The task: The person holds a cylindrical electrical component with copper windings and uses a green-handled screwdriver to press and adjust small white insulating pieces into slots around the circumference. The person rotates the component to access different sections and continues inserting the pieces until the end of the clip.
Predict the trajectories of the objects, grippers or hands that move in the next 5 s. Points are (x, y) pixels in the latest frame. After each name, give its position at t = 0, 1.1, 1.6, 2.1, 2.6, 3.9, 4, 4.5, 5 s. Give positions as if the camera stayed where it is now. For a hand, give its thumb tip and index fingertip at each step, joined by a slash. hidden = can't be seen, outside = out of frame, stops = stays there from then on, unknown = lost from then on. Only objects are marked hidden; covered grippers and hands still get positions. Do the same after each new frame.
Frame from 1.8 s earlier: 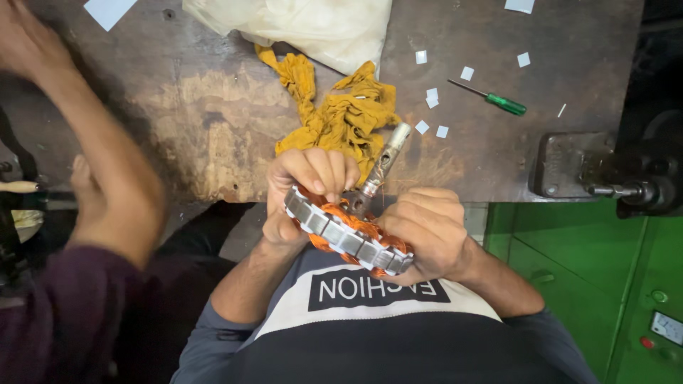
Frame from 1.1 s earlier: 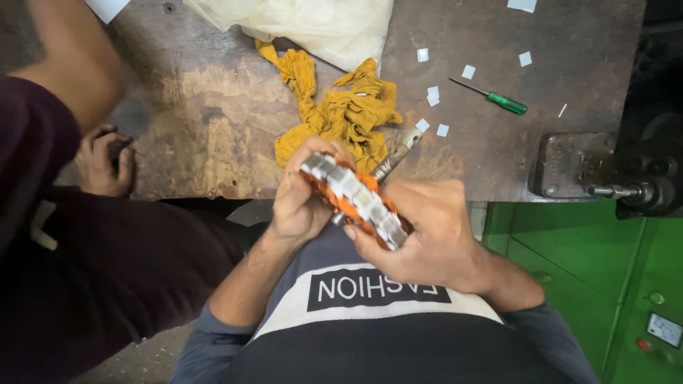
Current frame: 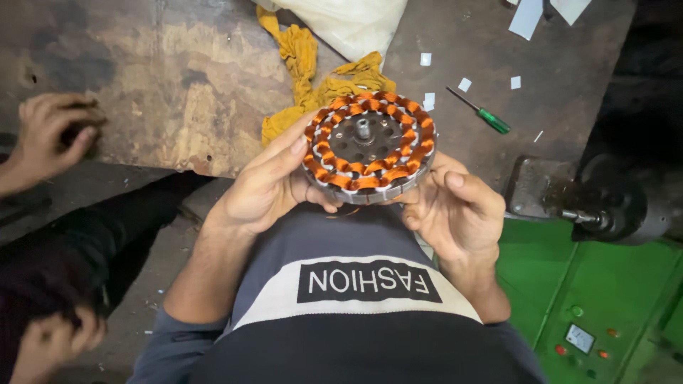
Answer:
round stator with copper windings: (369, 146) (381, 162) (363, 185) (365, 193) (387, 204) (392, 200) (393, 199) (394, 211) (385, 208)
left hand: (300, 139)/(337, 110) (347, 224)/(338, 123) (374, 221)/(343, 175) (385, 225)/(350, 183) (404, 229)/(372, 186) (397, 234)/(381, 182) (405, 229)/(389, 176) (389, 242)/(377, 198) (384, 252)/(371, 217)
right hand: (459, 176)/(404, 158) (457, 165)/(414, 149) (439, 175)/(386, 163) (396, 225)/(388, 168) (397, 233)/(378, 176) (391, 221)/(359, 168) (391, 218)/(357, 167) (394, 200)/(352, 157) (430, 197)/(368, 154)

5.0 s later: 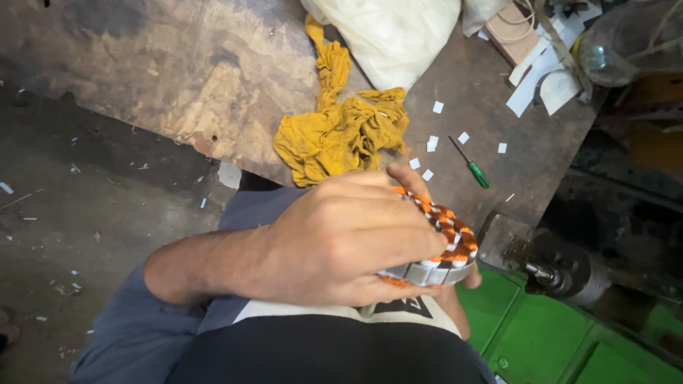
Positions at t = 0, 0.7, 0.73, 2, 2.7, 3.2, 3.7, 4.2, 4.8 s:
round stator with copper windings: (422, 240) (416, 226) (417, 226) (399, 217) (399, 212) (418, 236) (426, 239) (403, 174) (360, 121)
yellow cloth rag: (341, 130) (341, 130) (341, 130) (341, 130) (341, 130) (341, 130) (341, 130) (341, 130) (340, 150)
left hand: (431, 291)/(433, 256) (391, 269)/(412, 226) (391, 269)/(410, 225) (421, 250)/(418, 208) (418, 243)/(415, 209) (432, 293)/(431, 259) (427, 309)/(431, 286) (396, 198)/(381, 147) (361, 135)/(355, 105)
right hand: (459, 237)/(398, 174) (456, 212)/(390, 167) (456, 212)/(390, 167) (455, 211)/(418, 185) (455, 215)/(417, 184) (468, 241)/(407, 185) (495, 270)/(415, 175) (447, 201)/(413, 153) (336, 196)/(351, 163)

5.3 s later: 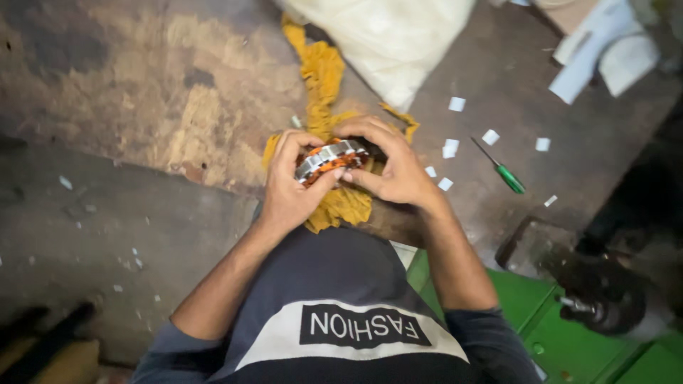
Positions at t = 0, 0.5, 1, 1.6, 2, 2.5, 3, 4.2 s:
round stator with copper windings: (332, 161) (317, 160) (317, 159) (322, 161) (322, 160) (318, 155) (317, 155) (301, 167)
green-handled screwdriver: (501, 169) (501, 169) (501, 169) (501, 169) (501, 169) (501, 169) hidden (476, 152)
left hand: (337, 169)/(320, 143) (328, 169)/(317, 142) (323, 167)/(315, 139) (321, 160)/(308, 130) (310, 151)/(295, 134) (302, 146)/(292, 135) (302, 147)/(288, 128) (314, 180)/(293, 153)
right hand: (345, 175)/(344, 134) (330, 164)/(333, 136) (327, 164)/(339, 155) (342, 154)/(342, 139) (342, 156)/(344, 143) (337, 154)/(342, 145) (338, 142)/(339, 138) (467, 147)/(475, 133)

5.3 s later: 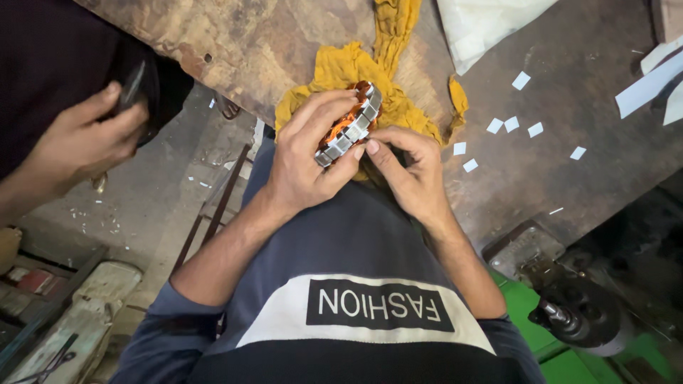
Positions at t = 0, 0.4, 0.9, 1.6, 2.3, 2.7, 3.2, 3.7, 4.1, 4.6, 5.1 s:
small white insulating piece: (361, 134) (363, 132) (364, 134) (362, 138) (359, 137) (362, 135) (362, 135) (364, 136) (358, 139) (370, 147) (474, 144)
left hand: (358, 147)/(353, 102) (358, 146)/(353, 100) (359, 147)/(352, 101) (357, 151)/(355, 105) (348, 147)/(343, 100) (350, 150)/(344, 103) (349, 150)/(343, 102) (354, 149)/(343, 105) (347, 150)/(341, 102) (351, 157)/(350, 112) (340, 149)/(338, 104)
right hand: (371, 145)/(367, 141) (373, 146)/(369, 148) (371, 144)/(367, 142) (372, 140)/(365, 153) (368, 144)/(366, 151) (371, 142)/(367, 155) (369, 142)/(363, 152) (370, 140)/(362, 155) (369, 138)/(363, 156) (381, 149)/(370, 158) (476, 155)/(472, 168)

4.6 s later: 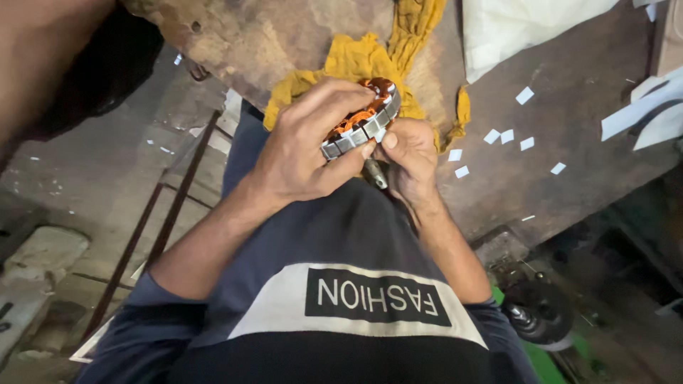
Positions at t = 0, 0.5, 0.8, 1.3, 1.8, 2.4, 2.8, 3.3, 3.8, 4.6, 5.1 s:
round stator with copper windings: (361, 119) (352, 114) (364, 120) (360, 130) (365, 131) (366, 131) (363, 133) (366, 133) stops
small white insulating piece: (379, 134) (484, 138) hidden hidden hidden hidden hidden hidden hidden hidden hidden
left hand: (364, 145)/(367, 97) (354, 136)/(354, 87) (365, 154)/(351, 94) (363, 171)/(357, 108) (368, 169)/(365, 110) (367, 172)/(364, 112) (363, 174)/(364, 115) (368, 179)/(367, 117) (368, 181)/(370, 119) (365, 181)/(368, 119) (369, 185)/(371, 123)
right hand: (392, 138)/(378, 146) (486, 150)/(479, 162) (465, 170)/(464, 143) (407, 160)/(392, 155) (381, 155)/(383, 164) (374, 159)/(376, 170) (389, 160)/(391, 162) (386, 147)/(396, 144) (391, 167)/(397, 171) (378, 168)/(386, 173) (378, 173)/(371, 168)

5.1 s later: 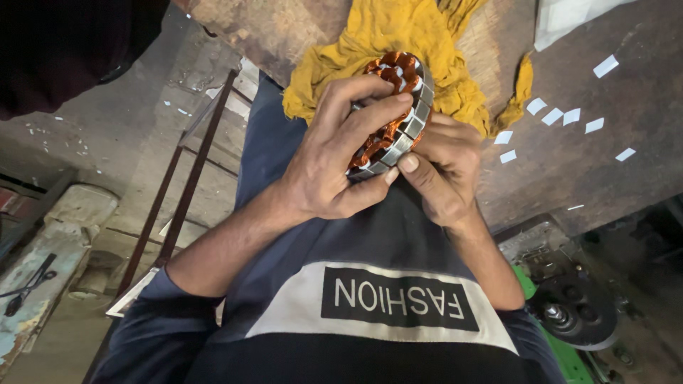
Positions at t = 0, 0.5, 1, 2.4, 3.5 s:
round stator with copper windings: (392, 115) (367, 96) (400, 121) (476, 110) (495, 98)
small white insulating piece: hidden (435, 154) (439, 159) (503, 139) (502, 159)
left hand: (390, 173)/(396, 101) (364, 147)/(370, 62) (402, 188)/(410, 90) (461, 125)/(487, 117) (462, 125)/(503, 114)
right hand: (401, 163)/(393, 152) (445, 174)/(461, 170) (444, 166)/(433, 156) (504, 148)/(497, 169) (504, 164)/(517, 163)

